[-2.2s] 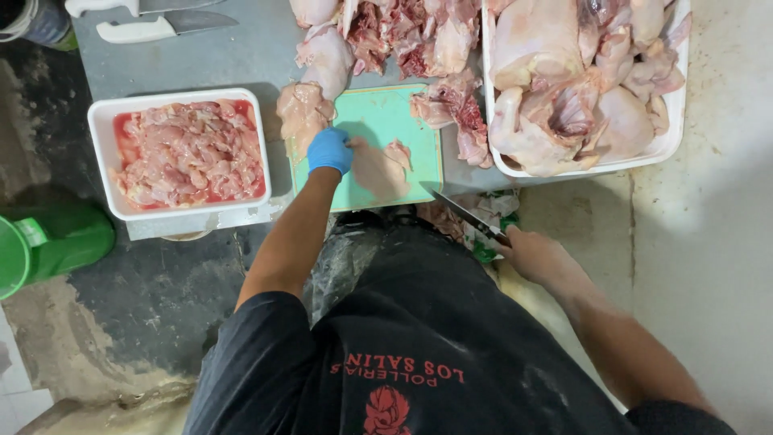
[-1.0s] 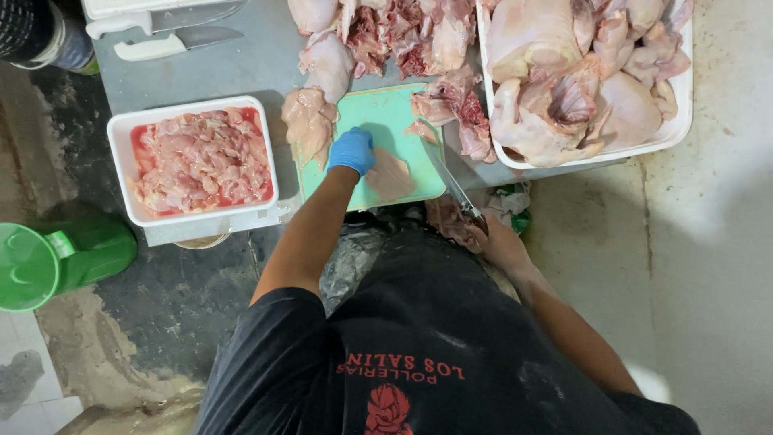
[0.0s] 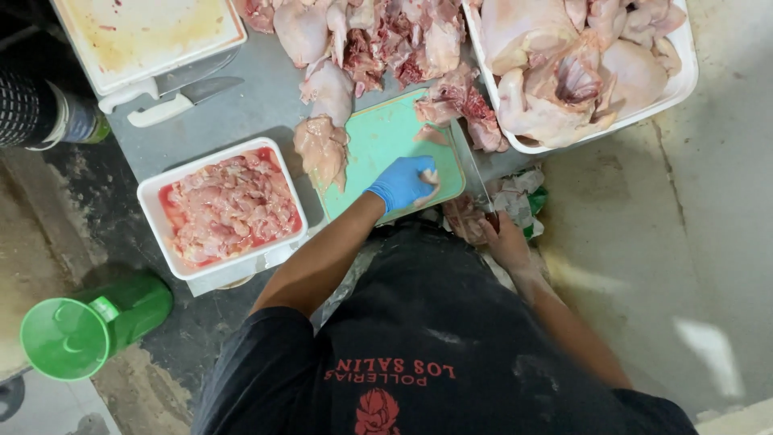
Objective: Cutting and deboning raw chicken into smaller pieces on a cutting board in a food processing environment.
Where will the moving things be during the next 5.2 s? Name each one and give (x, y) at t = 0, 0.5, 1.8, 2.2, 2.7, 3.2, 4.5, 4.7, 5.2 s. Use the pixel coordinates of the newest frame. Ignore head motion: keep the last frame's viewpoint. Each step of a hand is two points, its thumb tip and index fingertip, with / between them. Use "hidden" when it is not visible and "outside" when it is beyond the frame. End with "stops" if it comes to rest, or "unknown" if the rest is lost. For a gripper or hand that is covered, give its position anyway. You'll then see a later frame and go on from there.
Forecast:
large dark-handled knife: (481, 184) (484, 180) (463, 177) (460, 174) (460, 175) (466, 185) (450, 189) (455, 197) (443, 197)
thin pale chicken fillet: (423, 184) (410, 179) (408, 178) (406, 177) (355, 192) (325, 157) (343, 179) (340, 179) (331, 178)
glossy sliced chicken fillet: (321, 150) (321, 150) (321, 150) (321, 150) (321, 150) (321, 150) (345, 183) (343, 182) (337, 182)
left hand: (426, 176)/(419, 182) (400, 162)/(407, 145) (381, 165)/(379, 152) (388, 174)/(391, 163) (360, 179)/(358, 177) (328, 148)/(327, 106) (355, 164)/(357, 144) (357, 155)/(356, 133) (346, 157)/(349, 146)
right hand: (480, 218)/(492, 226) (485, 219)/(496, 230) (478, 221)/(493, 223) (468, 220)/(483, 223) (466, 217)/(478, 222) (465, 231)/(480, 239) (451, 235)/(469, 241) (451, 245)/(471, 250) (442, 248)/(460, 248)

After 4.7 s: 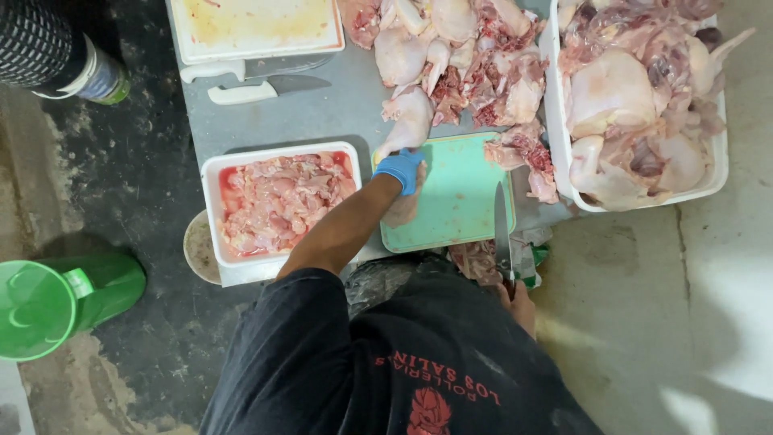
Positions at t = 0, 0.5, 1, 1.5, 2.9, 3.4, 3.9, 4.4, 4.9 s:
large dark-handled knife: (504, 238) (494, 236) (482, 221) (487, 226) hidden hidden (506, 240) (506, 207) (500, 212)
thin pale chicken fillet: (405, 201) (405, 198) (401, 176) (327, 105) (277, 108) stops
glossy sliced chicken fillet: (401, 204) (402, 203) (399, 183) (333, 112) (317, 110) stops
thick boneless chicken breast: hidden hidden hidden hidden outside outside outside (410, 178) (420, 175)
left hand: (420, 182)/(420, 161) (417, 182)/(417, 171) (410, 177)/(408, 162) (332, 95)/(322, 91) outside outside (364, 15)/outside (405, 143)/(416, 131) (421, 185)/(415, 166)
right hand: (495, 282)/(509, 290) (488, 284)/(501, 287) (480, 267)/(491, 272) (486, 271)/(497, 274) unknown

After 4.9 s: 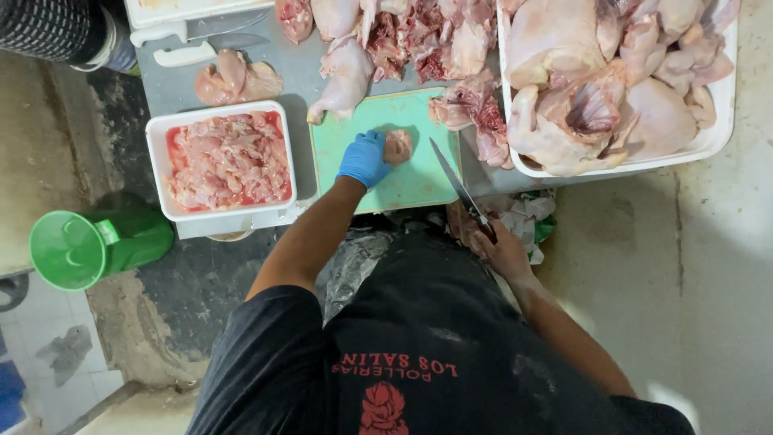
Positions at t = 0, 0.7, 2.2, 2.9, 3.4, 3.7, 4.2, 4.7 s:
large dark-handled knife: (461, 192) (415, 197) (372, 175) (456, 213) (426, 194) (424, 191) (417, 197) (409, 218)
thick boneless chicken breast: (390, 150) (379, 161) (326, 147) (339, 151) stops
narrow chicken tender strip: hidden hidden hidden (415, 140) (407, 154) stops
left hand: (384, 161)/(380, 141) (377, 145)/(376, 149) (291, 140)/(288, 151) (418, 148)/(413, 112) (401, 182)/(400, 170) (415, 174)/(414, 140) stops
right hand: (473, 230)/(487, 229) (425, 234)/(442, 232) (383, 209)/(401, 213) (441, 244)/(462, 241) (431, 229)/(427, 247) (431, 226)/(425, 242) (419, 223)/(414, 241) (414, 250)/(413, 269)

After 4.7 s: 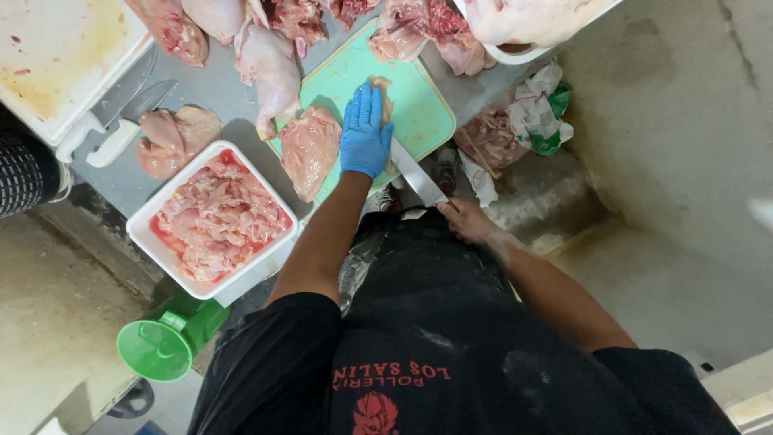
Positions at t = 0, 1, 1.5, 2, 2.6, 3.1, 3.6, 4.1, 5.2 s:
large dark-handled knife: (413, 173) (428, 171) (400, 151) (400, 145) (412, 132) (425, 122) (426, 124) (435, 119) (439, 112)
narrow chicken tender strip: (382, 106) (376, 116) (377, 122) (378, 119) (374, 122) (378, 117) (371, 100) (376, 118) (373, 117)
tiny chicken scrap: hidden hidden hidden hidden hidden (379, 83) (381, 75) (384, 67) (384, 67)
left hand: (394, 124)/(380, 91) (376, 156)/(375, 159) (374, 124)/(370, 109) (367, 122)/(363, 107) (370, 152)/(372, 153) (357, 101)/(361, 91) (365, 103)/(364, 84) (382, 149)/(370, 139) (364, 115)/(360, 113)
right hand: (435, 202)/(445, 220) (453, 204)/(466, 213) (420, 181)/(428, 200) (421, 176)/(431, 194) (433, 166)/(454, 151) (455, 155)/(478, 152) (453, 153)/(475, 152) (463, 149)/(485, 152) (479, 134)/(503, 136)

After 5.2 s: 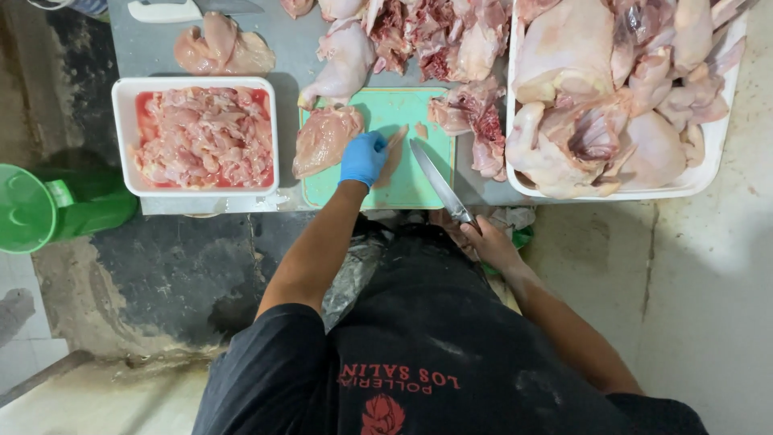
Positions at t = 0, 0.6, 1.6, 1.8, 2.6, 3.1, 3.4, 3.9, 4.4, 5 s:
large dark-handled knife: (442, 188) (439, 178) (440, 198) (439, 201) (435, 192) (450, 201) (448, 203) (414, 156) (445, 169) (455, 193)
narrow chicken tender strip: (390, 156) (392, 147) (230, 34) (255, 39) hidden hidden hidden hidden hidden hidden
tiny chicken scrap: (422, 129) (422, 129) (422, 129) (422, 129) (422, 129) (436, 142) hidden hidden hidden hidden
left hand: (384, 150)/(382, 146) (386, 157)/(382, 164) (225, 24)/(224, 26) (232, 23)/(237, 18) (261, 54)/(257, 37) (428, 158)/(437, 158) (387, 141)/(388, 131) (178, 128)/(169, 112) (386, 162)/(394, 150) (401, 134)/(406, 133)
right hand: (460, 224)/(474, 237) (454, 217)/(466, 227) (437, 242)/(455, 235) (436, 244)/(439, 255) (435, 236)/(442, 243) (441, 246)/(447, 262) (436, 242)/(449, 246) (420, 201)/(430, 211) (443, 216)/(453, 228) (451, 239)/(461, 224)

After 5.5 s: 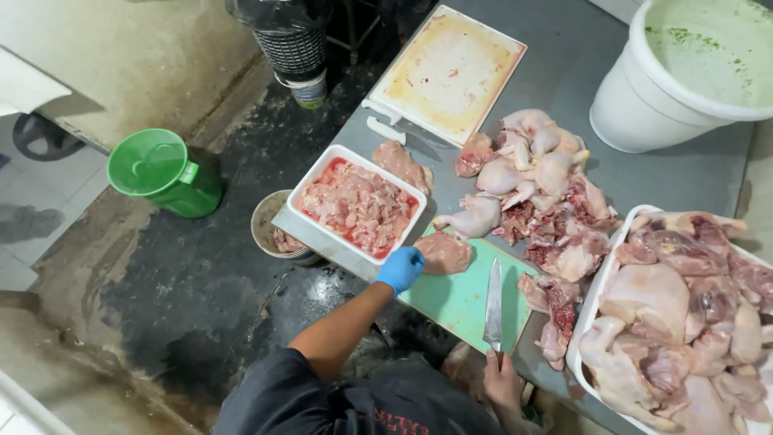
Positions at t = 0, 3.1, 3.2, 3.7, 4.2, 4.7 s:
large dark-handled knife: (494, 314) (502, 320) (504, 322) (617, 329) (560, 344) (521, 330)
thick boneless chicken breast: (442, 253) (442, 253) (442, 253) (440, 246) (446, 278) (435, 285)
left hand: (417, 264)/(424, 264) (333, 194)/(329, 198) (361, 208)/(357, 209) (440, 269)/(458, 244) (436, 310)/(466, 298) (457, 296)/(465, 298)
right hand: (491, 350)/(488, 364) (483, 357)/(485, 361) (477, 370)/(485, 353) (544, 361)/(525, 373) (502, 365)/(487, 360) (478, 344)/(464, 347)

